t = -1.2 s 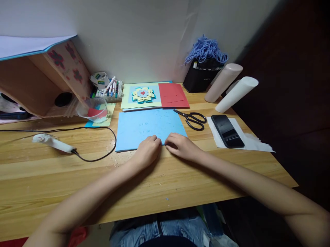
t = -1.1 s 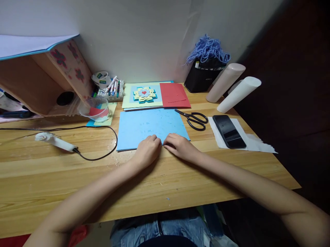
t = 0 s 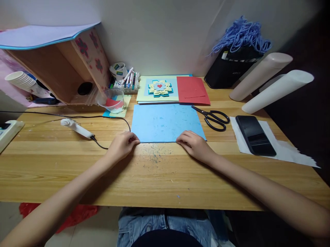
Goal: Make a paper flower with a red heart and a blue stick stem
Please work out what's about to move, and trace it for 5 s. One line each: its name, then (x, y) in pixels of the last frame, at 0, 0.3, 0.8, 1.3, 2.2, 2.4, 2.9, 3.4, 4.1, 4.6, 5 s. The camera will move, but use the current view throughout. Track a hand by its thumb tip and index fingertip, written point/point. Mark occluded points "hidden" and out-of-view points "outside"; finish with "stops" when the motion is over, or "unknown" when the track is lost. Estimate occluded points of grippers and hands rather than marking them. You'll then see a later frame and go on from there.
left hand: (138, 141)/(137, 142) (139, 141)/(135, 139) (134, 146)/(139, 146) (134, 145)/(136, 145) (166, 150)/(170, 143) (165, 148)/(167, 143) (158, 146)/(159, 146) (164, 140)/(163, 142) (164, 138)/(160, 138) (163, 137)/(162, 138) (176, 139)/(179, 140)
right hand: (180, 142)/(177, 144) (182, 144)/(177, 145) (181, 144)/(179, 147) (181, 143)/(177, 143) (178, 145)/(176, 144) (178, 145)/(176, 144) (179, 142)/(177, 143) (178, 139)/(176, 141) (177, 137)/(182, 137) (192, 138)/(191, 140) (194, 138)/(190, 139)

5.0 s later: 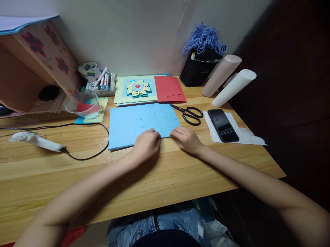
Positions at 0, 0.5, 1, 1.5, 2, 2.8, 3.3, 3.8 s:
left hand: (158, 140)/(160, 140) (162, 137)/(164, 139) (169, 137)/(169, 139) (171, 136)/(165, 132) (171, 137)/(164, 133) (162, 138)/(161, 135) (159, 141)/(155, 138) (138, 146)/(140, 147)
right hand: (174, 136)/(170, 138) (176, 135)/(174, 137) (181, 135)/(180, 137) (180, 135)/(184, 135) (179, 136)/(190, 137) (183, 136)/(188, 135) (167, 137)/(169, 139) (162, 140)/(162, 142)

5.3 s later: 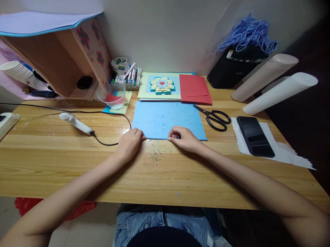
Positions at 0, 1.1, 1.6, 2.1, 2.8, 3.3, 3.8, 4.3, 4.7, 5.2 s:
left hand: (144, 137)/(141, 137) (138, 138)/(134, 139) (139, 140)/(132, 140) (140, 141)/(145, 141) (146, 151)/(157, 142) (154, 149)/(157, 144) (150, 149)/(158, 142) (147, 148)/(152, 141) (143, 147)/(148, 141) (145, 144)/(146, 146)
right hand: (170, 138)/(170, 140) (177, 140)/(180, 141) (177, 141)/(183, 141) (170, 140)/(181, 138) (170, 145)/(162, 143) (167, 148)/(163, 146) (182, 145)/(176, 141) (204, 143)/(197, 140) (212, 142)/(205, 138) (209, 141)/(201, 139)

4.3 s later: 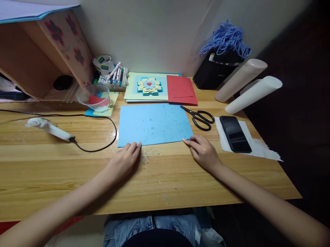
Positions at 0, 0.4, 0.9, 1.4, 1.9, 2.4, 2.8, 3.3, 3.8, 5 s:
left hand: (133, 153)/(139, 145) (129, 152)/(135, 145) (131, 149)/(133, 151) (152, 152)/(155, 148) (162, 145)/(158, 148) (166, 141)/(164, 143) (165, 139)/(163, 138) (166, 140)/(163, 138) stops
right hand: (190, 144)/(184, 141) (197, 143)/(191, 139) (195, 142)/(187, 140) (176, 147)/(170, 144) (177, 145)/(174, 146) (175, 141)/(172, 143) (174, 139)/(176, 139) (180, 139)/(182, 141) (183, 139)/(192, 138) (179, 145)/(172, 144)

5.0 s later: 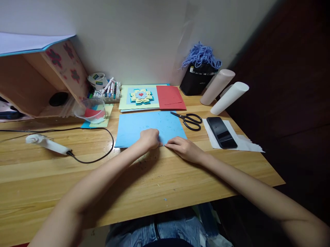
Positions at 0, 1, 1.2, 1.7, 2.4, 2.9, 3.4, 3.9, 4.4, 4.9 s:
left hand: (162, 145)/(157, 143) (139, 149)/(141, 150) (140, 147)/(140, 150) (129, 153)/(132, 153) (121, 150)/(122, 151) (123, 147)/(122, 148) (123, 154)/(125, 156) (132, 153)/(133, 157) (133, 151)/(135, 152) (128, 148)/(131, 149)
right hand: (173, 148)/(166, 147) (168, 147)/(168, 151) (169, 147)/(160, 146) (168, 147)/(160, 146) (167, 149)/(160, 145) (164, 151)/(158, 147) (160, 150)/(157, 149) (158, 148)/(158, 151) (158, 148)/(156, 147) (156, 143)/(156, 145)

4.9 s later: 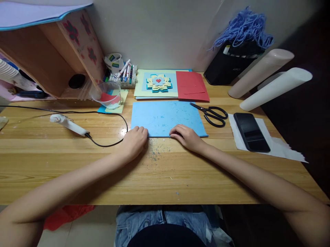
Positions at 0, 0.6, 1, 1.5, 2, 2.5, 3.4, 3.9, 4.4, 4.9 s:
left hand: (142, 136)/(145, 138) (145, 135)/(151, 137) (149, 140)/(150, 138) (150, 139)/(148, 142) (146, 139)/(149, 140) (148, 138)/(149, 141) (151, 130)/(146, 132) (151, 133)/(149, 135) (147, 136)/(147, 137) (147, 130)/(147, 132)
right hand: (172, 135)/(171, 136) (170, 132)/(170, 134) (172, 133)/(171, 135) (183, 137)/(181, 137) (183, 135)/(180, 136) (182, 131)/(179, 134) (182, 131)/(180, 133) (181, 132)/(180, 134) (182, 132)/(178, 134) (180, 128)/(180, 131)

